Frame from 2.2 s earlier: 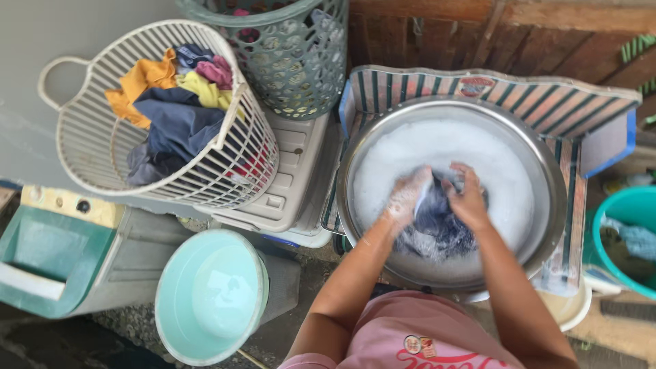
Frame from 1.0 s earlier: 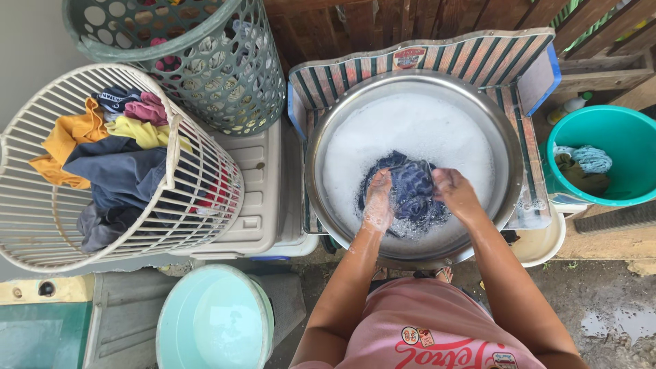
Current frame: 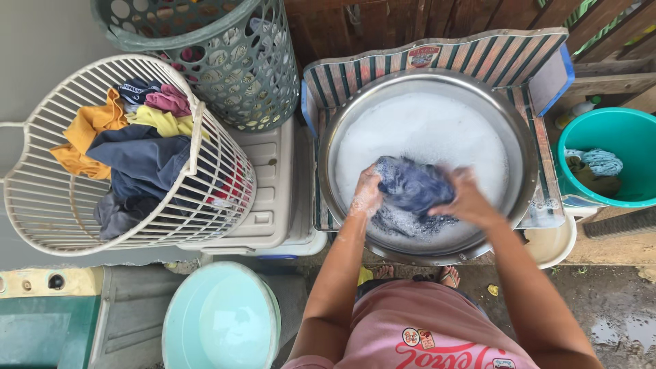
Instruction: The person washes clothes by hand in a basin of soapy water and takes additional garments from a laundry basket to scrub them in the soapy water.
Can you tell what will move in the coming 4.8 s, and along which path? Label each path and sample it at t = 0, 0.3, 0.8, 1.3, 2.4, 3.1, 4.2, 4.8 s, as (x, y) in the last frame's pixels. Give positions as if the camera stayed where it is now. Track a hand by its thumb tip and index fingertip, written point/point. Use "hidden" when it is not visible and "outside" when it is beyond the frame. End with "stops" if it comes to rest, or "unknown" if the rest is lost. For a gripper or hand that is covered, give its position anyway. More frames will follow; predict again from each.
navy blue garment: (414, 189) (415, 178) (406, 189) (424, 180) (461, 166) (421, 148) (408, 179) (404, 182)
left hand: (392, 176)/(391, 173) (367, 153)/(378, 149) (411, 158)/(420, 159) (398, 156)/(407, 156) (446, 169)/(433, 145) (413, 180)/(411, 171) (388, 162)/(389, 150) (361, 161)/(373, 158)
right hand: (429, 216)/(439, 169) (446, 176)/(450, 154) (397, 192)/(404, 184) (445, 136)/(456, 133) (505, 142)/(490, 129) (431, 194)/(420, 176) (411, 173)/(405, 170) (416, 193)/(426, 166)

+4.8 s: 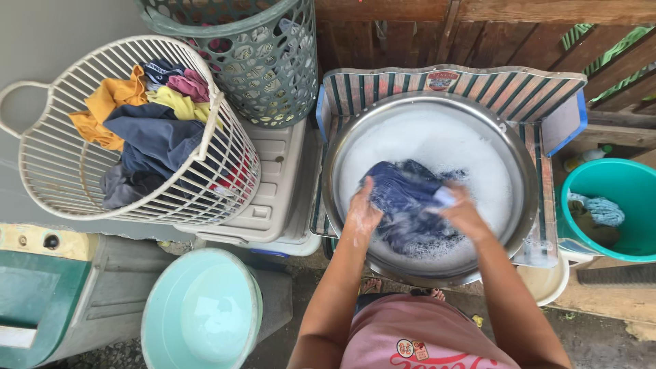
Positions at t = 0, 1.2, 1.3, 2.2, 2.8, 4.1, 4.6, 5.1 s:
navy blue garment: (408, 203) (395, 198) (393, 196) (406, 212) (418, 207) (423, 216) (414, 211) (408, 202)
left hand: (368, 177)/(380, 176) (405, 173)/(404, 168) (390, 168)/(391, 162) (401, 191)/(406, 190) (404, 188)/(403, 185) (411, 193)/(402, 183) (427, 219)/(420, 179) (385, 169)/(384, 162)
right hand: (418, 216)/(432, 191) (396, 190)/(409, 153) (405, 198)/(425, 168) (420, 194)/(427, 177) (432, 189)/(433, 175) (457, 190)/(463, 176) (440, 216)/(441, 192) (443, 197)/(440, 179)

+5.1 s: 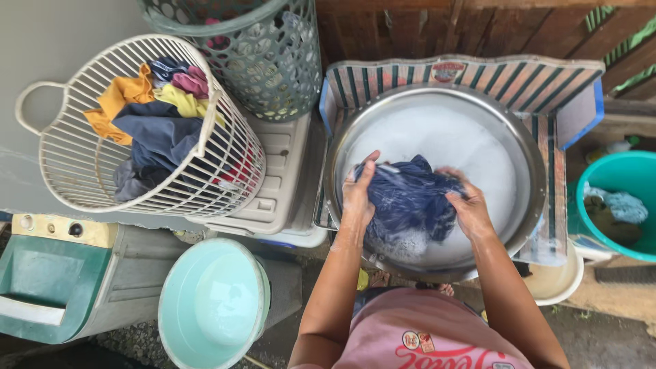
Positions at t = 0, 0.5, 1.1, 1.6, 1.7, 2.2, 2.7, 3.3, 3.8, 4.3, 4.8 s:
navy blue garment: (409, 198) (379, 194) (392, 194) (392, 189) (385, 196) (382, 186) (419, 198) (408, 138) (404, 183) (413, 194) (419, 180)
left hand: (384, 164)/(385, 157) (410, 172)/(410, 172) (387, 193)/(375, 168) (323, 172)/(335, 168) (339, 167)/(347, 166) (393, 174)/(401, 173) (414, 170)/(420, 168) (434, 153)/(439, 142) (397, 160)/(405, 157) (423, 171)/(424, 175) (410, 174)/(418, 172)
right hand: (445, 193)/(443, 175) (408, 195)/(415, 186) (408, 208)/(411, 193) (447, 176)/(444, 157) (424, 218)/(434, 182) (386, 200)/(391, 181) (441, 168)/(445, 163) (413, 183)/(431, 159) (394, 196)/(400, 170) (432, 192)/(432, 177) (407, 208)/(437, 173)

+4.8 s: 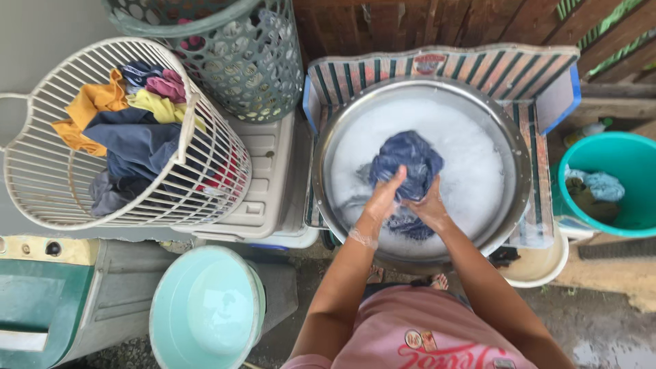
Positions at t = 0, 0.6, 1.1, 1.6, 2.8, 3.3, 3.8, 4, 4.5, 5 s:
navy blue garment: (408, 172) (388, 173) (418, 178) (397, 164) (375, 178) (401, 182) (393, 190) (405, 189) (382, 178) (414, 179)
left hand: (399, 167)/(407, 165) (399, 152)/(408, 154) (395, 148)/(403, 149) (360, 128)/(368, 130) (393, 171)/(392, 171) (378, 148)/(381, 148) (405, 171)/(410, 171) (386, 164)/(393, 163) (371, 154)/(381, 152) (372, 166)/(376, 163)
right hand: (398, 201)/(425, 165) (393, 183)/(401, 160) (442, 157)/(453, 138) (442, 180)/(435, 164) (367, 219)/(370, 191) (453, 171)/(463, 166) (406, 181)/(417, 180) (444, 155)/(453, 162) (404, 191)/(412, 176) (447, 164)/(455, 151)

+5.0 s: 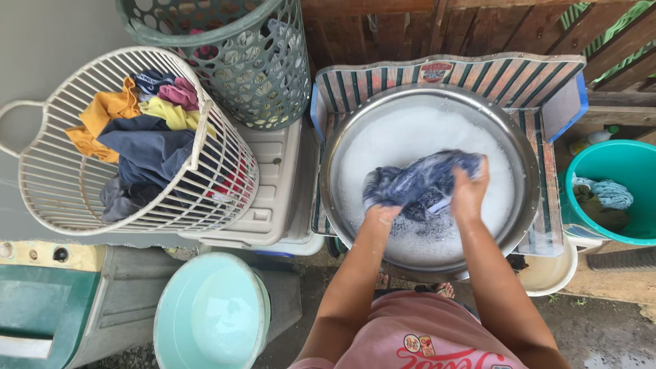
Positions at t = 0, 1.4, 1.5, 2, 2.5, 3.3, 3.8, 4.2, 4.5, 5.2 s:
navy blue garment: (420, 184) (396, 192) (387, 194) (406, 195) (411, 194) (423, 193) (451, 223) (429, 191) (411, 170) (414, 193)
left hand: (378, 173)/(381, 169) (366, 171)/(371, 180) (338, 162)/(346, 164) (389, 173)/(395, 172) (385, 176)/(392, 176) (408, 199)/(421, 184) (464, 199)/(460, 188) (415, 142)/(411, 143) (319, 123)/(332, 118) (409, 153)/(414, 153)
right hand: (453, 169)/(462, 156) (408, 207)/(414, 183) (417, 210)/(424, 204) (385, 190)/(391, 186) (435, 157)/(436, 161) (456, 201)/(458, 194) (488, 196)/(498, 181) (444, 184)/(460, 168) (480, 165)/(475, 156) (409, 185)/(414, 177)

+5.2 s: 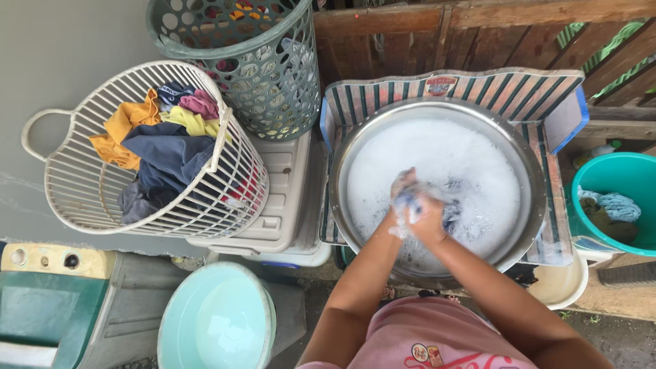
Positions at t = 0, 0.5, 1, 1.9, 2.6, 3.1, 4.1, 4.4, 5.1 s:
navy blue garment: (418, 203) (410, 212) (408, 196) (404, 153) (401, 190) (421, 198) (435, 188) (419, 189) (423, 188)
left hand: (413, 164)/(417, 164) (368, 186)/(374, 187) (409, 176)/(422, 178) (413, 160)/(412, 156) (402, 178)/(410, 176) (408, 205)/(381, 186) (438, 195)/(439, 175) (427, 176)/(424, 155) (409, 177)/(404, 171)
right hand: (414, 196)/(418, 188) (449, 201)/(467, 191) (393, 207)/(396, 200) (402, 200)/(423, 157) (418, 182)/(421, 176) (444, 210)/(443, 183) (436, 183)/(437, 168) (416, 200)/(424, 172) (430, 173)/(441, 151)

